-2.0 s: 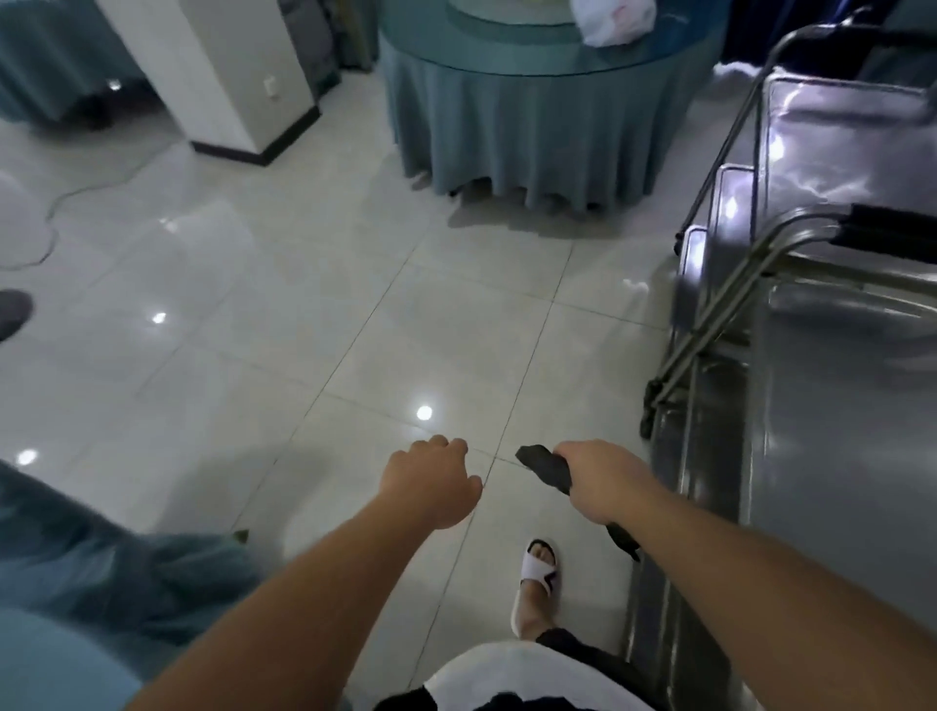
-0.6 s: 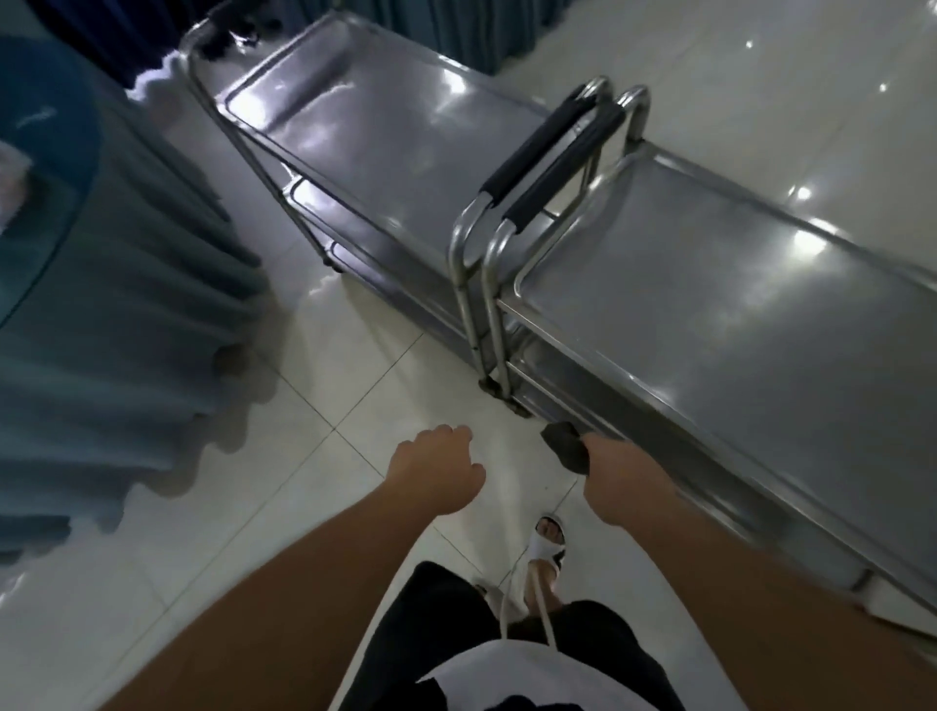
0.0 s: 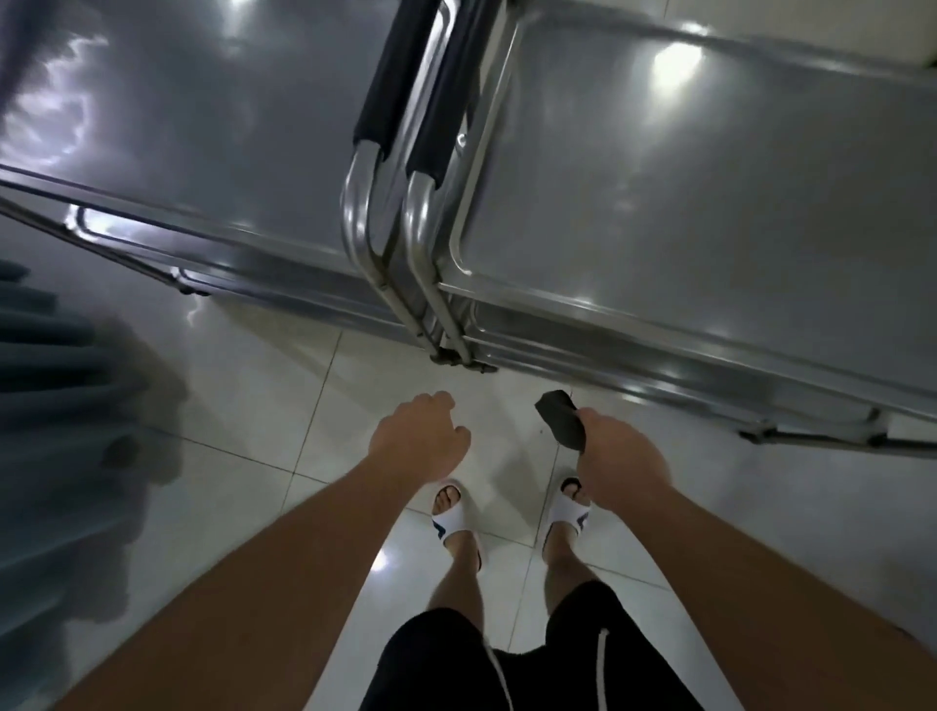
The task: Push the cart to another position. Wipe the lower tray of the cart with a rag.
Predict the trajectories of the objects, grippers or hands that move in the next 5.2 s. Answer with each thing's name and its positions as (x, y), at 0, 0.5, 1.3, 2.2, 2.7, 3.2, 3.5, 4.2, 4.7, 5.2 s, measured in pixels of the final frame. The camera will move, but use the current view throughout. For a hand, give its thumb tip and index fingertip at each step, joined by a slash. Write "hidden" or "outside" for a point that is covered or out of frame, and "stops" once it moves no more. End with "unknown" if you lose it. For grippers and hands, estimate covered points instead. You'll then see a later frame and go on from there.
dark grey rag: (564, 421) (561, 360) (569, 237) (535, 223) (518, 301) (498, 304) (524, 319) (622, 345) (698, 364) (785, 392)
left hand: (459, 424)/(450, 399) (471, 358)/(458, 347) (463, 310)/(461, 321) (458, 312)/(450, 324) (456, 311)/(451, 323) (459, 311)/(455, 320) (457, 311)/(457, 314) (554, 377)/(563, 347) (617, 392)/(630, 353) (686, 410)/(716, 376)
right hand: (597, 455)/(579, 427) (563, 376)/(564, 362) (559, 260)/(571, 242) (509, 225)/(516, 202) (504, 313)/(496, 286) (477, 313)/(477, 284) (502, 330)/(502, 301) (599, 346)/(606, 316) (676, 357)/(692, 333) (766, 382)/(787, 363)

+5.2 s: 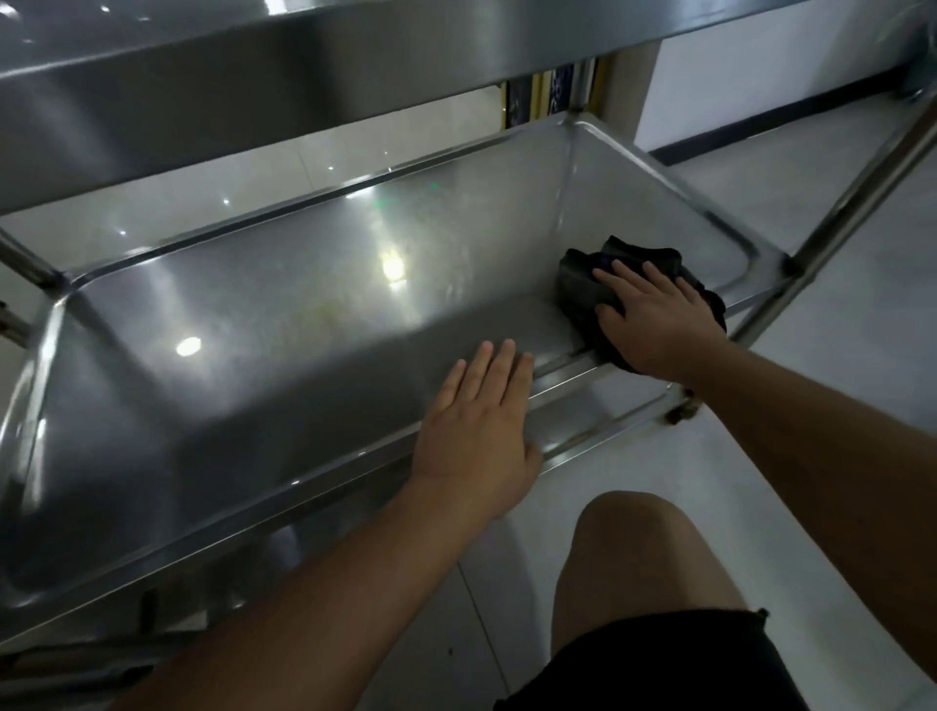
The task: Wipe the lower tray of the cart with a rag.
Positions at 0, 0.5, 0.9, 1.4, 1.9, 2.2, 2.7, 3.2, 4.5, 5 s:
dark grey rag: (634, 298) (714, 247) (681, 241) (629, 201) (646, 220) (472, 258) (587, 252) (424, 333) (311, 284) (551, 259)
left hand: (543, 425)/(526, 337) (561, 442)/(545, 340) (562, 441)/(545, 339) (557, 449)/(541, 351) (563, 447)/(544, 340) (551, 447)/(539, 344) (386, 499)/(343, 392) (372, 506)/(335, 405) (375, 507)/(338, 408) (275, 535)/(234, 431)
right hand: (601, 303)/(599, 269) (675, 246)/(683, 221) (642, 249)/(636, 221) (592, 198)/(591, 181) (604, 217)/(610, 197) (441, 271)/(432, 248) (544, 247)/(556, 225) (399, 364)/(387, 329) (269, 303)/(271, 284) (502, 256)/(517, 237)

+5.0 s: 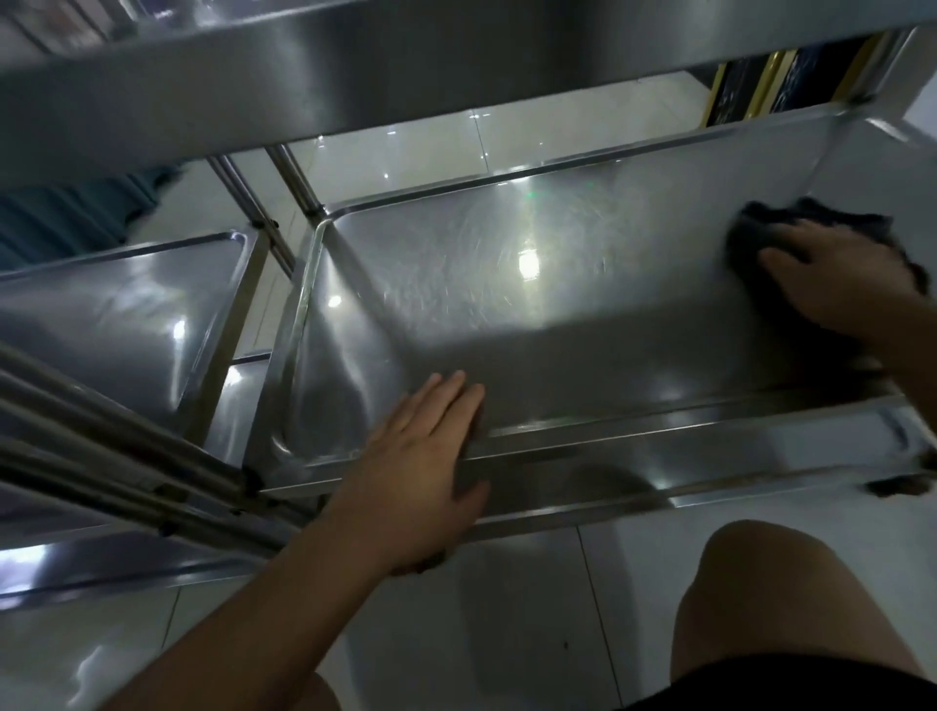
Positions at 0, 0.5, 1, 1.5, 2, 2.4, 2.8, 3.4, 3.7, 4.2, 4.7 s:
dark grey rag: (820, 264) (489, 289) (667, 290) (655, 334) (529, 399) (525, 423) (541, 580) (472, 466) (413, 450) (469, 497) (429, 440)
left hand: (493, 476)/(479, 370) (468, 483)/(435, 379) (461, 480)/(436, 383) (459, 472)/(434, 383) (451, 468)/(419, 383) (452, 471)/(420, 387) (428, 529)/(406, 442) (389, 596)/(382, 559) (382, 562)/(370, 551) (367, 520)/(366, 517) (366, 527)/(363, 547)
right hand: (759, 252)/(771, 234) (442, 304)/(450, 280) (616, 288)/(632, 261) (588, 341)/(624, 295) (499, 477)/(481, 395) (528, 461)/(500, 420) (558, 569)/(509, 548) (466, 470)/(463, 439) (416, 469)/(419, 444) (448, 532)/(438, 495) (394, 458)/(404, 424)

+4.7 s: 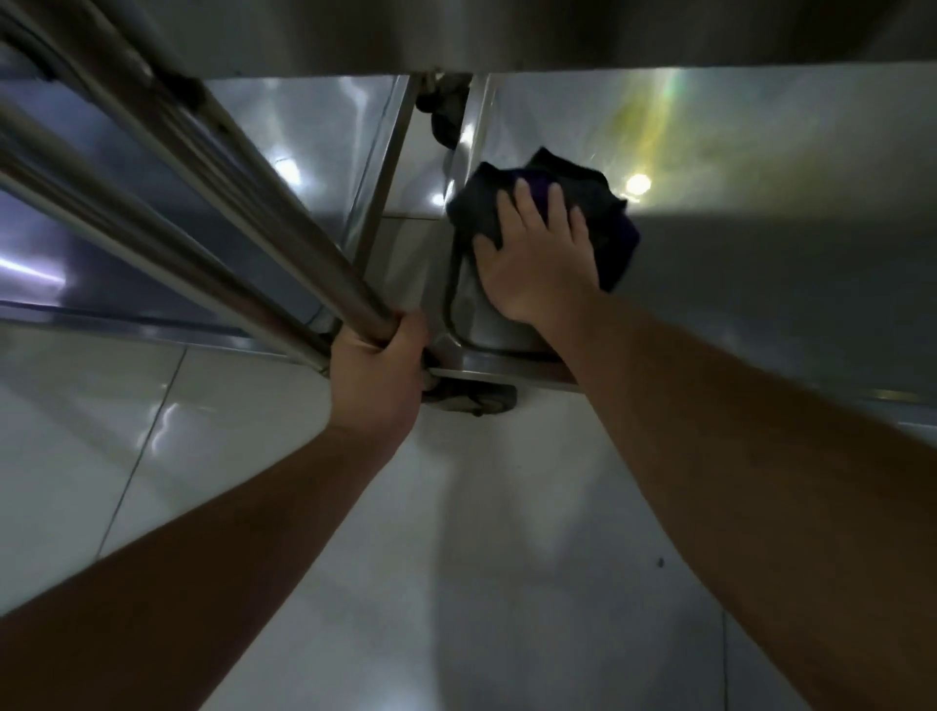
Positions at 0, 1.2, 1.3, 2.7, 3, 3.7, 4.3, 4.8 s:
dark grey rag: (542, 220) (498, 294) (519, 303) outside outside outside outside outside
left hand: (417, 323)/(408, 352) (411, 313)/(407, 326) (417, 320)/(397, 342) outside outside outside outside outside
right hand: (480, 232)/(503, 189) (452, 332)/(449, 277) (474, 343)/(468, 286) outside outside outside outside outside

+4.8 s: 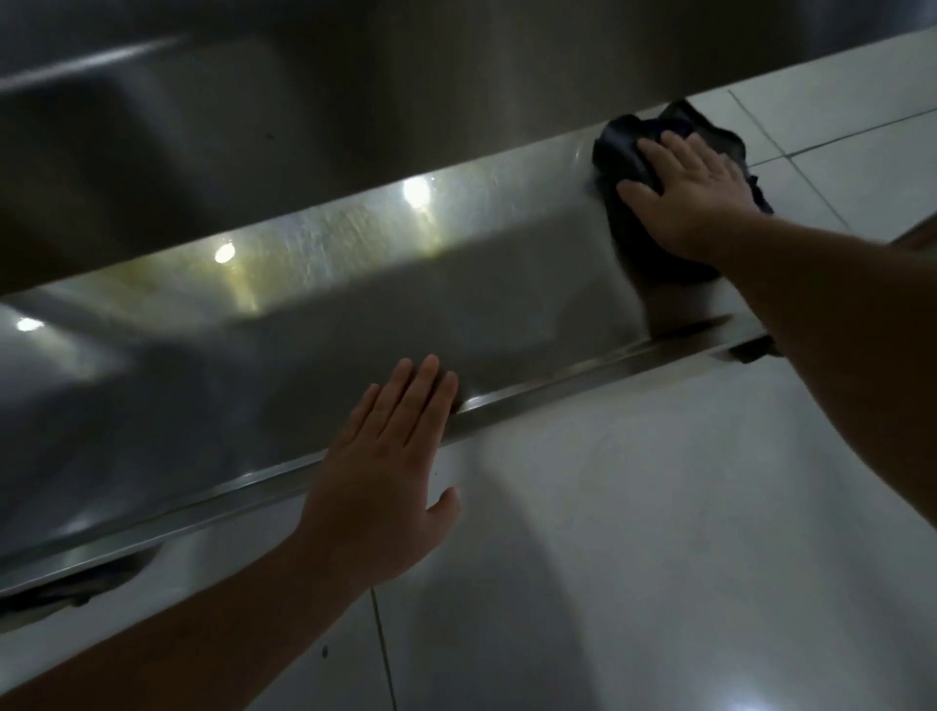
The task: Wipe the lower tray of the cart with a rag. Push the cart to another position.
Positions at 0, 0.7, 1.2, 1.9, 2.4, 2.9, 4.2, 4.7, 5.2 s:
dark grey rag: (676, 179) (673, 213) (311, 297) (168, 336) (331, 319) (16, 366) (264, 445) (405, 478) hidden
left hand: (454, 483)/(439, 374) (309, 514)/(289, 403) (201, 568)/(180, 452) (116, 584)/(26, 481) (114, 575)/(19, 482) (105, 589)/(29, 487) (113, 551)/(100, 474) (196, 609)/(175, 522) unknown
right hand: (625, 182)/(648, 142) (594, 212)/(636, 177) (236, 333)/(258, 275) (73, 375)/(122, 308) (242, 316)/(304, 273) outside (290, 499)/(212, 452) (433, 534)/(393, 493) unknown

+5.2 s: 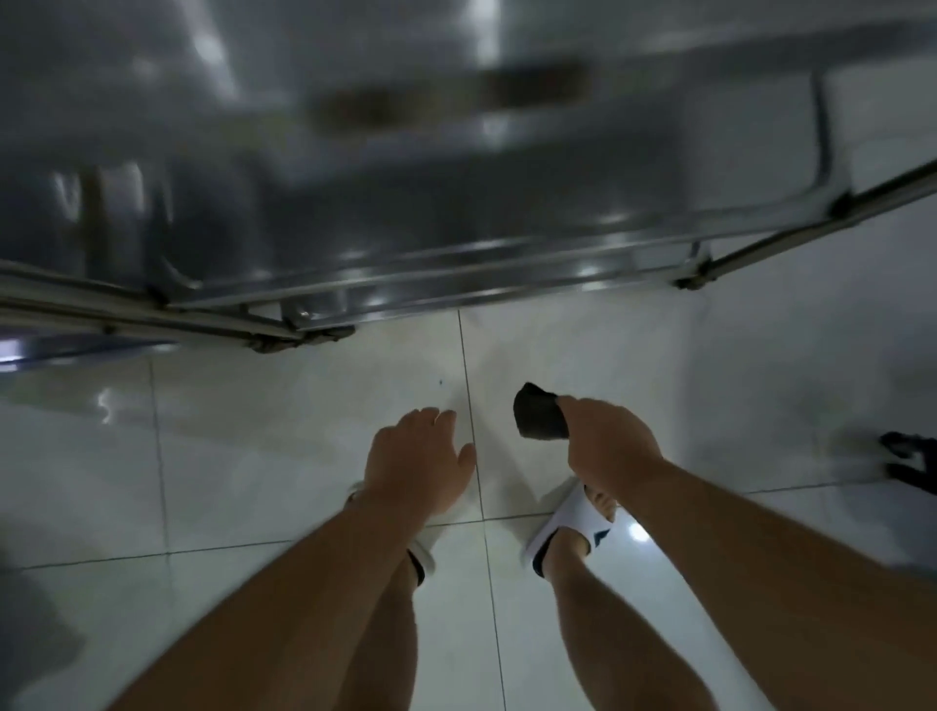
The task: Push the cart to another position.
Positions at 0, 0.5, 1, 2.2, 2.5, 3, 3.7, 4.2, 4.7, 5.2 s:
dark grey rag: (543, 413) (660, 365) hidden hidden hidden hidden hidden hidden hidden outside
left hand: (468, 438)/(448, 406) (543, 440)/(480, 317) unknown
right hand: (581, 435)/(565, 402) (767, 469)/(711, 342) unknown

